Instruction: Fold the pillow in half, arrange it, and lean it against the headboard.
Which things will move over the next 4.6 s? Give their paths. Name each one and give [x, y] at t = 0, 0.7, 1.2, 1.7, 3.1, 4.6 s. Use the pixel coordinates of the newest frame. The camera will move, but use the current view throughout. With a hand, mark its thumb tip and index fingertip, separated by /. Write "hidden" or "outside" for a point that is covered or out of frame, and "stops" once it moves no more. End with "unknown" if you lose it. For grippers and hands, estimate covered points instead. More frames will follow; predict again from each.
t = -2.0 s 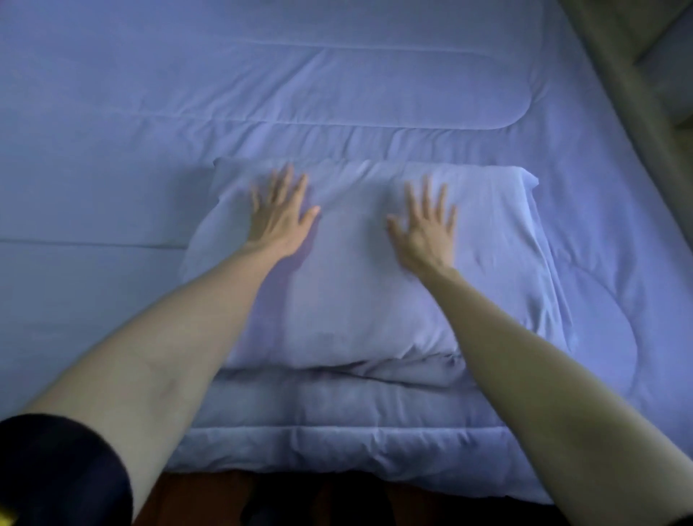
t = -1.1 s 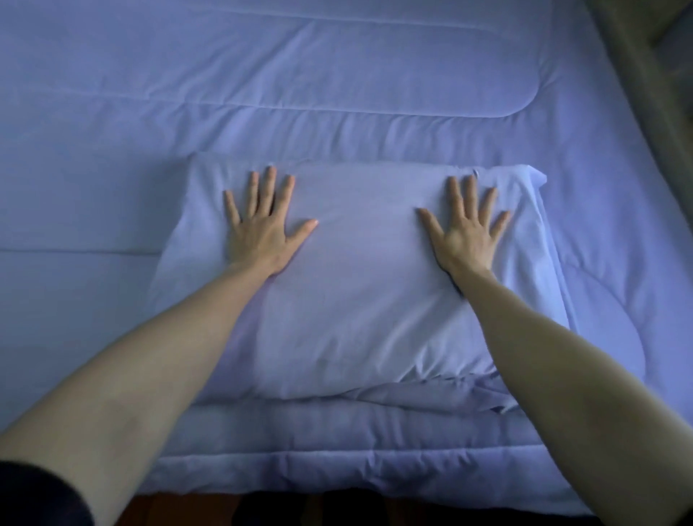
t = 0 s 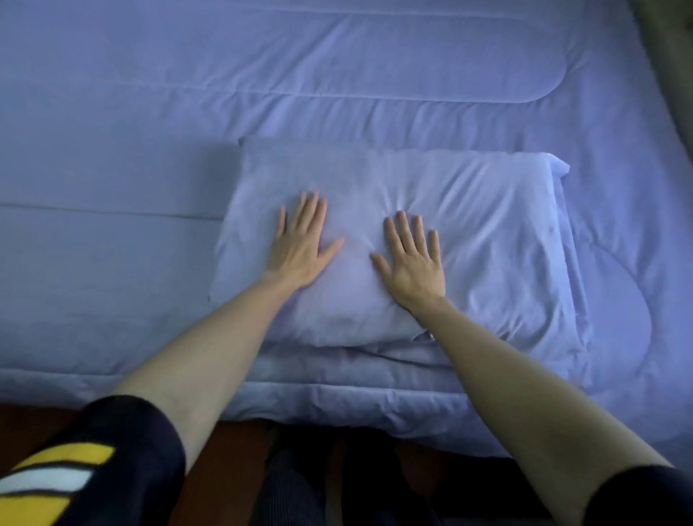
lavender pillow: [395, 252] [395, 252] [395, 252] [395, 252] [396, 302] outside
left hand: [340, 237]/[318, 200] [360, 201]/[346, 168] [416, 226]/[405, 190] [385, 255]/[372, 219] [351, 179]/[337, 179] outside
right hand: [373, 249]/[391, 213] [408, 203]/[425, 172] [479, 223]/[504, 195] [415, 269]/[430, 235] [463, 218]/[492, 240] outside

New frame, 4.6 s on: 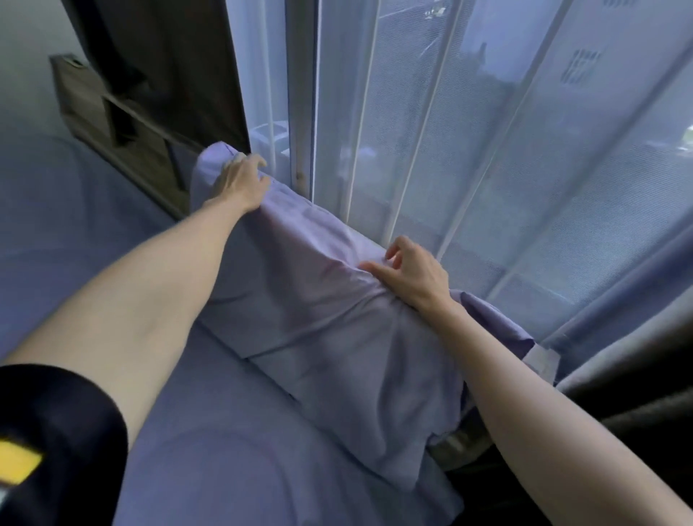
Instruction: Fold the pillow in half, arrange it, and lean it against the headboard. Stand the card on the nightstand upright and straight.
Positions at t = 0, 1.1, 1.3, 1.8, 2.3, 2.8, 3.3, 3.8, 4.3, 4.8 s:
lavender pillow: [336, 314] [324, 308] [323, 306] [324, 314] [327, 324] outside stops
left hand: [267, 185]/[267, 168] [300, 216]/[295, 199] [304, 216]/[296, 198] [316, 246]/[312, 218] [325, 264]/[315, 229] [341, 347]/[329, 294] outside/[410, 520] outside outside outside
right hand: [363, 264]/[388, 264] [338, 260]/[356, 242] [356, 274]/[379, 250] [402, 324]/[416, 313] [426, 328]/[428, 327] [446, 409]/[478, 357] outside outside outside outside

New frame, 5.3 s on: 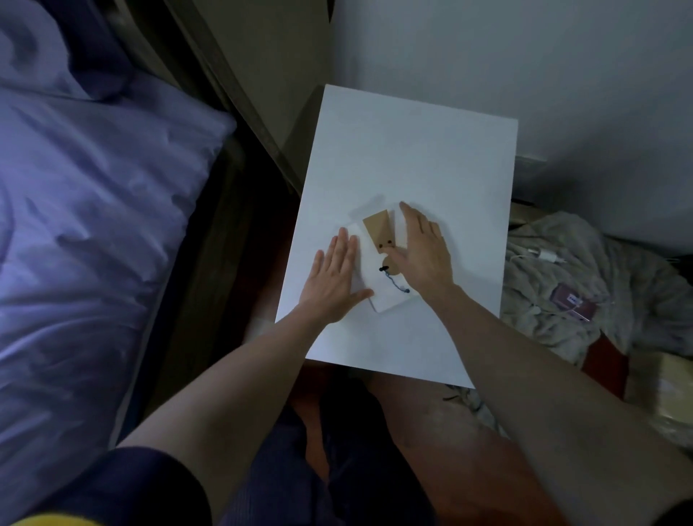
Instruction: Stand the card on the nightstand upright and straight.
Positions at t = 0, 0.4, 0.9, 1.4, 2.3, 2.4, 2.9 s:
white illustrated card with brown stand: [387, 260] [384, 259] [385, 250] [383, 226] [388, 194] [389, 164] [377, 75]
left hand: [373, 288]/[349, 236] [375, 309]/[351, 274] [344, 267]/[339, 252] [338, 223]/[341, 211] [354, 187]/[345, 173] [354, 158]/[346, 146] [353, 75]/[347, 72]
right hand: [389, 247]/[406, 206] [415, 285]/[429, 260] [431, 263]/[431, 248] [429, 240]/[424, 212] [420, 229]/[416, 191] [422, 203]/[418, 165] [410, 108]/[399, 86]

